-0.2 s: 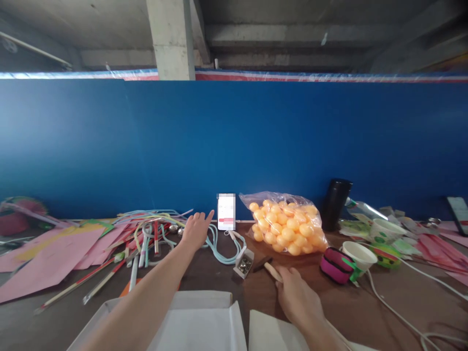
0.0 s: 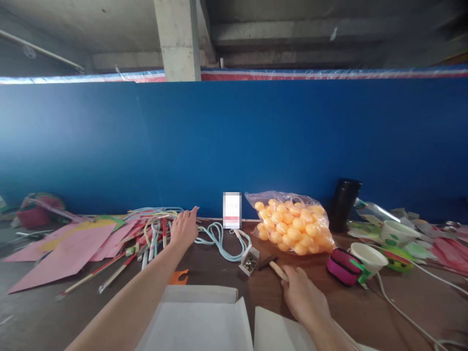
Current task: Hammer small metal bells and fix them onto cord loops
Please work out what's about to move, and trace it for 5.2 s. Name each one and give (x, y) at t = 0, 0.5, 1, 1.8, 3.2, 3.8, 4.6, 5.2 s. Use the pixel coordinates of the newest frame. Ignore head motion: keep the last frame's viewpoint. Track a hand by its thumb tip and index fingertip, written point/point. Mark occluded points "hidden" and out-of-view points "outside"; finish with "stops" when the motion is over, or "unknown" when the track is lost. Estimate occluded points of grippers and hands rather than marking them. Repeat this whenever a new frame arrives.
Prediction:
wooden-handled hammer: (310, 302) (307, 299) (307, 301) (317, 313) stops
orange ping-pong ball: hidden hidden hidden hidden hidden hidden (307, 198) (247, 253)
left hand: (193, 222)/(195, 206) (178, 230)/(184, 225) (179, 237)/(191, 228) (236, 251)/(234, 240) (244, 256)/(248, 252) (245, 256)/(248, 252) (241, 253)/(244, 247) (255, 257)/(249, 245)

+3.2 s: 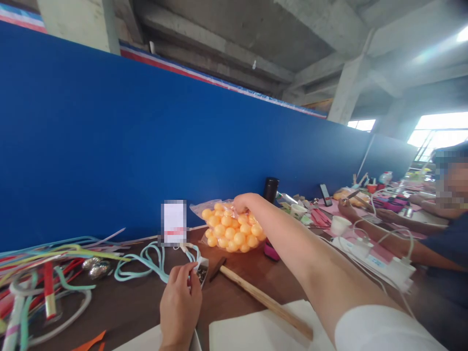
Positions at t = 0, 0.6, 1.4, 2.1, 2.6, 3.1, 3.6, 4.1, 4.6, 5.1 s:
orange ping-pong ball: hidden hidden (247, 198) (195, 269) (189, 269) (178, 268) (169, 270) (172, 269) (170, 267) (167, 269)
left hand: (193, 272)/(196, 265) (193, 272)/(197, 266) (189, 271)/(191, 262) (204, 271)/(197, 257) (198, 271)/(188, 260) (187, 268)/(175, 259) (179, 268)/(168, 261) (182, 268)/(171, 260) (179, 267)/(169, 261) (175, 267)/(166, 261)

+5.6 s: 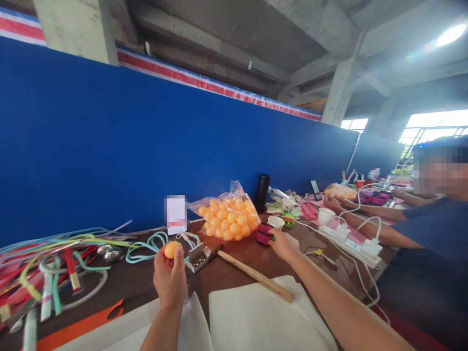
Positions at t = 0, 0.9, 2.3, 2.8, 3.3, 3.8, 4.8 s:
magenta pouch with green tag: (259, 240) (245, 250) (217, 263) (221, 266) (225, 267) (223, 265) (219, 262)

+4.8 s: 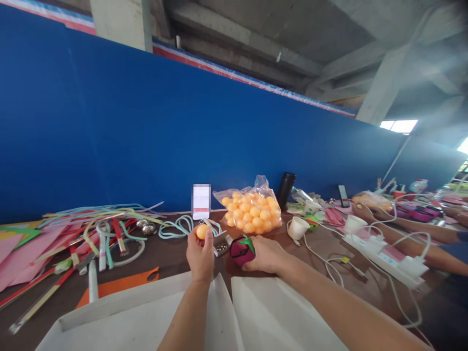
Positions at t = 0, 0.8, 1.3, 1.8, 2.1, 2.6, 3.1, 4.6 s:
magenta pouch with green tag: (242, 251) (231, 240) (230, 239) (229, 238) (229, 238) (226, 238) (233, 240) hidden
right hand: (245, 270)/(247, 255) (230, 246)/(233, 238) unknown

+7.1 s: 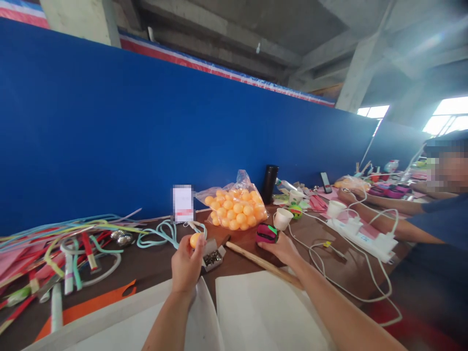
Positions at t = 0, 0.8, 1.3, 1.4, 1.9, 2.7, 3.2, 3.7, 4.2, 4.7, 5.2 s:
magenta pouch with green tag: hidden (219, 245) hidden hidden hidden hidden hidden (221, 240) (250, 238) (276, 234) (278, 235)

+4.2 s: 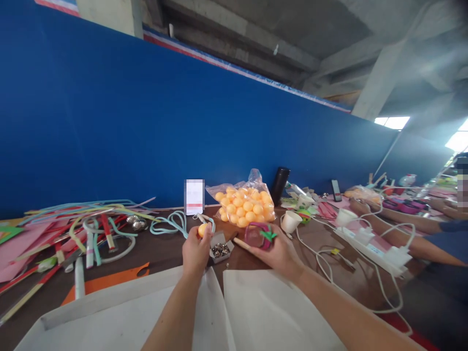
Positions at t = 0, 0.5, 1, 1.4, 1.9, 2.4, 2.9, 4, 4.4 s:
magenta pouch with green tag: (259, 236) (284, 236) stops
left hand: (209, 227)/(208, 232) (209, 227)/(207, 230) (209, 228)/(207, 230) (210, 228)/(207, 230) (210, 227)/(206, 229) (210, 229)/(206, 229) (211, 228)/(206, 228) (207, 226)/(200, 215) (203, 227)/(204, 215)
right hand: (258, 245)/(261, 227) (282, 237)/(293, 224) (231, 265)/(228, 265) (229, 267)/(228, 267) (226, 243)/(226, 241) (230, 267)/(230, 268) (224, 242)/(224, 242) (225, 219)/(219, 220) (222, 222)/(219, 223)

